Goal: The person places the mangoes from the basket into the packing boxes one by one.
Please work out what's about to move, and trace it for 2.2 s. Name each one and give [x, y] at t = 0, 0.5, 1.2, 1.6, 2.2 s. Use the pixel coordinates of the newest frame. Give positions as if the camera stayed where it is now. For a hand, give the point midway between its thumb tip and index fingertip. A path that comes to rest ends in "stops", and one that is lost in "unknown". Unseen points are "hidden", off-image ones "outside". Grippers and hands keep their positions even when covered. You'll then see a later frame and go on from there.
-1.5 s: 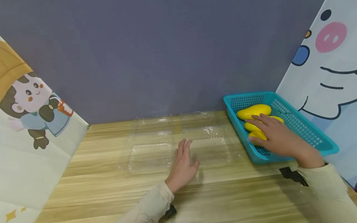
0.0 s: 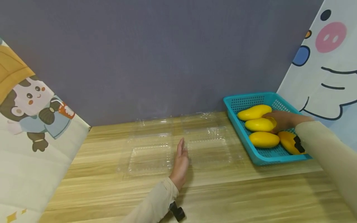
right hand: [270, 126] [265, 127] [270, 125] [270, 123] [265, 120]

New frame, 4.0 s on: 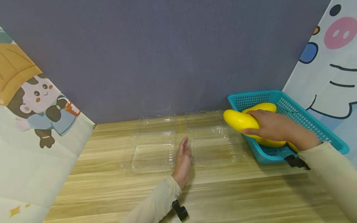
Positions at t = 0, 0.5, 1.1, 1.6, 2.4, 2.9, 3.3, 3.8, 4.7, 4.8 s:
large bright yellow mango: [242, 122] [232, 128] [218, 136] [213, 141] [208, 145] [206, 148] [204, 146] [202, 146] [205, 149] [205, 149]
right hand: [247, 122] [237, 128] [224, 137] [217, 141] [212, 145] [209, 149] [207, 148] [205, 149] [210, 147] [209, 148]

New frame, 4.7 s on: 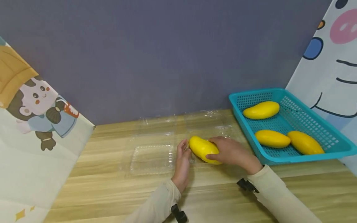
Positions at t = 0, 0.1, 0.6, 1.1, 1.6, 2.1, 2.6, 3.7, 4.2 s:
right hand: [210, 148] [210, 149] [209, 148] [209, 149] [210, 146] [222, 138] [246, 133] [271, 134] [267, 138]

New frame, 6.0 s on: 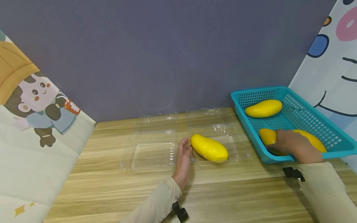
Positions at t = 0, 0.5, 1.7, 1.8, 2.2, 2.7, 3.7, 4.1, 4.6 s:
small orange-yellow mango: [270, 138] [269, 135] [266, 124] [266, 124] [264, 123] [257, 125] [240, 135] [234, 138] [229, 141]
right hand: [277, 143] [274, 137] [271, 125] [270, 125] [267, 123] [259, 124] [241, 134] [234, 138] [231, 140]

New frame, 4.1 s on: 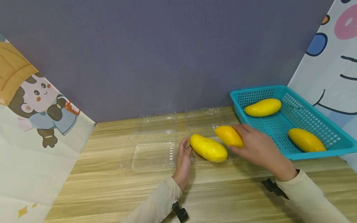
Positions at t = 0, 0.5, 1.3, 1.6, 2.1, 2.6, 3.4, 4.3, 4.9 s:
small orange-yellow mango: [230, 137] [226, 139] [223, 138] [221, 137] [219, 137] [219, 139] [219, 140] [218, 139] [217, 139]
right hand: [233, 137] [230, 139] [227, 138] [226, 137] [223, 137] [223, 138] [225, 140] [219, 142] [218, 141]

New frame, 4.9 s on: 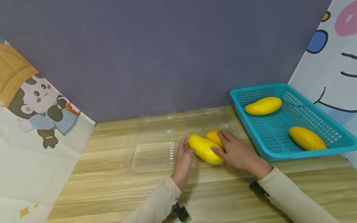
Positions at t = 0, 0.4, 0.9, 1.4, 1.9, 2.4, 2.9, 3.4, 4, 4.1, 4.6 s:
clear plastic clamshell box: [210, 134] [210, 134] [210, 134] [210, 134] [210, 134] [209, 133] [208, 132] [208, 129] stops
left hand: [191, 144] [191, 144] [188, 140] [185, 129] [187, 124] [185, 122] [183, 121] [180, 119] [179, 116] stops

